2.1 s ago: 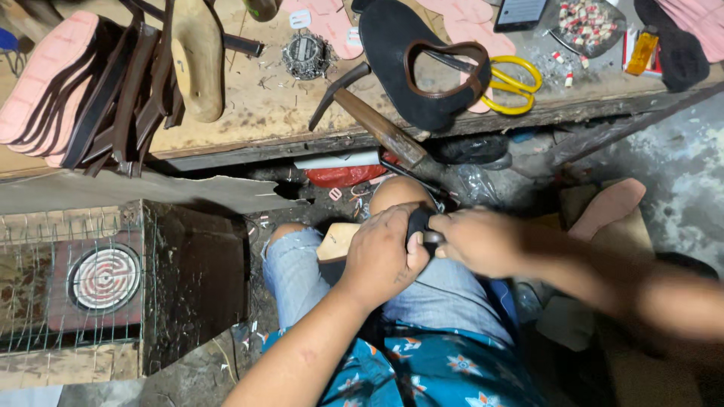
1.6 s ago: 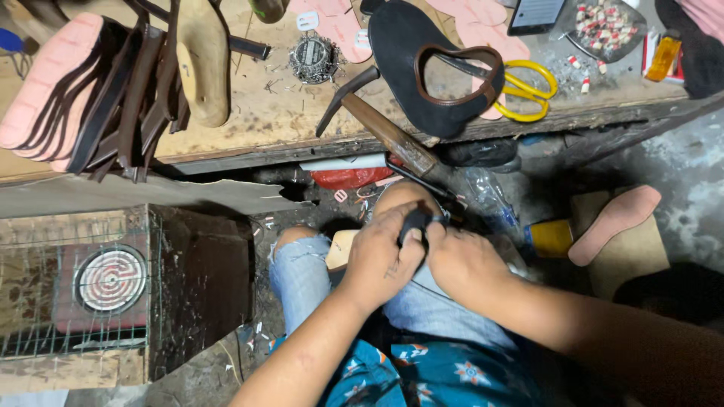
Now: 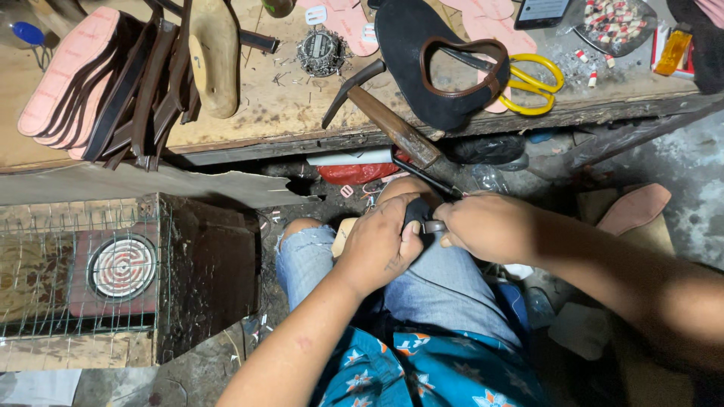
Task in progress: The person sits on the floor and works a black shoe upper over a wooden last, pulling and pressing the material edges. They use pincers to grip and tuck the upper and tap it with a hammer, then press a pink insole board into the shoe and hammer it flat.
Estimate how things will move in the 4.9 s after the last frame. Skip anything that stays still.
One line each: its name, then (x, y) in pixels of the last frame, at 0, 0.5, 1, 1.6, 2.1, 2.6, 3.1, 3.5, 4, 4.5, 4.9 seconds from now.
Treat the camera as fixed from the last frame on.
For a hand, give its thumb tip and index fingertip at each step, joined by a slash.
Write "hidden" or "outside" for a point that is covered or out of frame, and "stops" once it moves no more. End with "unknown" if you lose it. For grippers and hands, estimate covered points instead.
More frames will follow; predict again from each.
black shoe on wooden last with pink insole: (382, 230) (385, 227) (383, 227) (384, 221) (391, 227) (384, 222) (379, 225) (372, 239) (345, 254) stops
metal pincers: (441, 227) (443, 222) (442, 234) (423, 252) (449, 322) (455, 315) stops
hammer with wooden handle: (385, 116) (385, 116) (385, 116) (385, 116) (385, 116) (376, 107) (484, 209) (486, 218) (542, 212) (395, 214) (386, 221)
left hand: (415, 227)/(414, 201) (413, 226)/(414, 202) (410, 226)/(416, 199) (398, 213)/(412, 203) (411, 228)/(406, 201) (419, 225)/(414, 204) (419, 225)/(416, 207) (384, 201)/(390, 186) (309, 175)/(347, 188) (304, 173)/(347, 187) (297, 172)/(346, 186)
right hand: (445, 245)/(448, 226) (439, 242)/(441, 224) (426, 262)/(439, 253) (392, 259)/(407, 262) (425, 346)/(439, 311) (390, 147)/(389, 108) (487, 238)/(485, 236) (474, 254)/(486, 232) (409, 243)/(412, 223) (401, 250)/(416, 245) (378, 259)/(402, 244)

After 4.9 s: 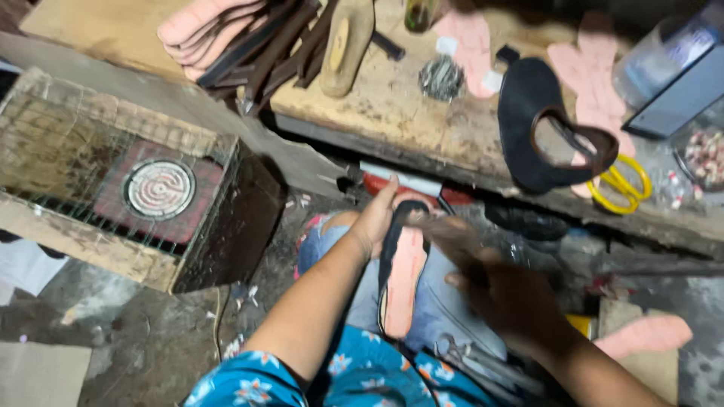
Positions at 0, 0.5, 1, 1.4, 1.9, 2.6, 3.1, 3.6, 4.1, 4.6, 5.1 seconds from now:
black shoe on wooden last with pink insole: (404, 267) (406, 271) (348, 304) (401, 258) (387, 273) (359, 231) (352, 247) (394, 283) (351, 277) (338, 278) (352, 293)
hammer with wooden handle: (462, 249) (492, 196) (475, 163) (482, 166) stops
left hand: (391, 171)/(429, 202) (425, 253)/(427, 222) (345, 275)/(355, 232) (343, 226)/(355, 205) (364, 291)/(389, 273) (334, 213)/(350, 199) (336, 240)/(352, 217) (385, 293)/(399, 263) (372, 300)/(343, 271) (354, 299)/(333, 273) (343, 272)/(329, 203)
right hand: (448, 281)/(471, 276) (497, 236)/(514, 203) (470, 211)/(490, 178) (439, 310)/(413, 276) (448, 251)/(443, 223) (404, 325)/(402, 303) (493, 388)/(493, 362) (439, 262)/(434, 234) (387, 285)/(380, 260) (368, 301)/(364, 264) (371, 241)/(350, 235)

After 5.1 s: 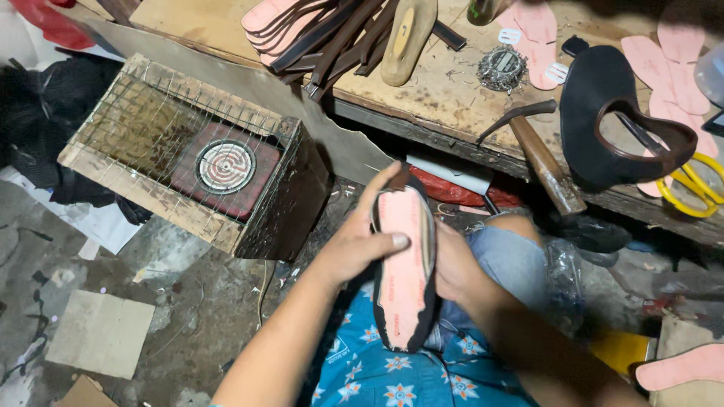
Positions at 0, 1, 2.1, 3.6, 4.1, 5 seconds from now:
black shoe on wooden last with pink insole: (404, 260) (407, 254) (403, 238) (454, 235) (424, 203) (428, 230)
metal pincers: (524, 349) (524, 349) (524, 349) (503, 287) (457, 238) (481, 280)
left hand: (400, 234)/(392, 171) (402, 203)/(402, 176) (406, 213)/(393, 163) (461, 253)/(464, 190) (430, 218)/(420, 157) (425, 256)/(437, 195)
right hand: (423, 217)/(403, 210) (408, 186)/(405, 179) (458, 244)/(460, 226) (479, 297)/(491, 273) (437, 240)/(454, 218) (468, 294)/(464, 263)

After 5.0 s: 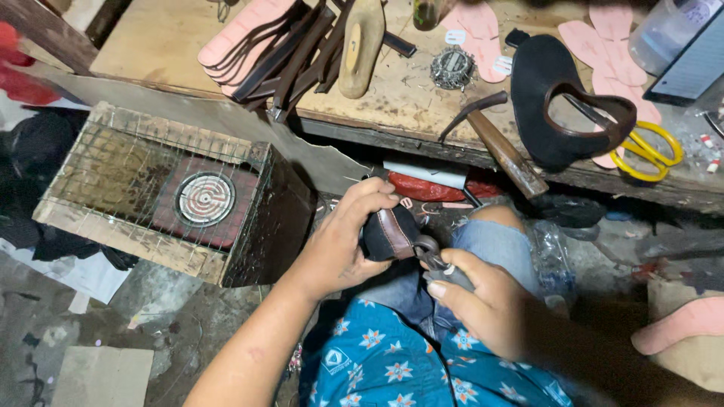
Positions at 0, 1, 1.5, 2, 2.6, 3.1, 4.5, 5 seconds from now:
black shoe on wooden last with pink insole: (389, 232) (400, 208) (386, 271) (381, 278) (389, 285) (371, 255) (415, 245) (415, 235)
metal pincers: (447, 271) (435, 240) hidden hidden hidden hidden hidden (498, 355)
left hand: (392, 257)/(390, 197) (403, 233)/(389, 165) (399, 309)/(370, 217) (399, 311)/(365, 234) (394, 326)/(393, 236) (339, 246)/(353, 237) (356, 275)/(346, 275) (388, 248)/(383, 226)
right hand: (437, 287)/(430, 258) (415, 236)/(425, 217) (478, 320)/(468, 287) (511, 341)/(503, 304) (445, 288)/(435, 245) (397, 286)/(396, 258) (460, 262)/(446, 227) (450, 237)/(450, 220)

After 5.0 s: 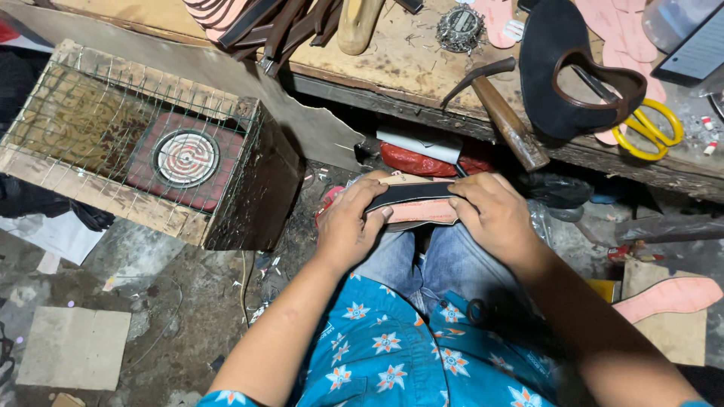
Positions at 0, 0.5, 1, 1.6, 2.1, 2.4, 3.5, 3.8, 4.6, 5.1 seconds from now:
black shoe on wooden last with pink insole: (415, 201) (424, 203) (419, 209) (419, 202) (434, 194) (439, 196) (448, 193) (447, 191) (459, 192) (459, 189)
metal pincers: (493, 322) (455, 286) (416, 249) (408, 241) (421, 229) (452, 225) (475, 215) (481, 212) (482, 233) (497, 232)
left hand: (386, 214)/(383, 190) (382, 224)/(388, 200) (379, 241)/(388, 220) (376, 231)/(382, 198) (409, 211)/(413, 179) (412, 221)/(417, 183) (432, 211)/(425, 173) (431, 211)/(423, 177) (457, 204)/(446, 172) (469, 193)/(452, 172)
right hand: (451, 204)/(453, 187) (491, 328)/(503, 298) (410, 262)/(415, 236) (410, 256)/(419, 250) (431, 248)/(436, 239) (465, 245)/(463, 219) (472, 234)/(483, 222) (478, 223)/(485, 211) (471, 235)/(463, 231) (478, 231)/(473, 221)

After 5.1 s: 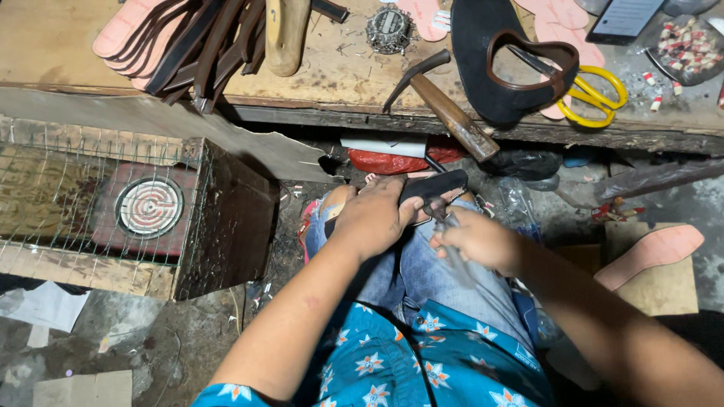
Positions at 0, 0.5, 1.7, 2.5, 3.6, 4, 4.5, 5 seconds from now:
black shoe on wooden last with pink insole: (409, 198) (408, 200) (399, 215) (400, 215) (368, 208) (363, 216) (383, 212) (389, 219)
metal pincers: (449, 239) (459, 244) (468, 287) (468, 287) (468, 287) (468, 287) (468, 287) (483, 260)
hammer with wooden handle: (446, 110) (446, 110) (486, 214) (415, 218) (448, 97) stops
left hand: (418, 202)/(401, 181) (423, 200)/(401, 180) (408, 224)/(409, 206) (362, 242)/(373, 208) (334, 211)/(321, 196) (364, 228)/(340, 191) (388, 228)/(381, 191) (413, 227)/(416, 196)
right hand: (439, 235)/(435, 224) (456, 259)/(457, 235) (482, 234)/(485, 233) (426, 246)/(431, 228) (409, 219)/(404, 189) (380, 207)/(379, 198) (429, 260)/(435, 229) (470, 282)/(467, 255)

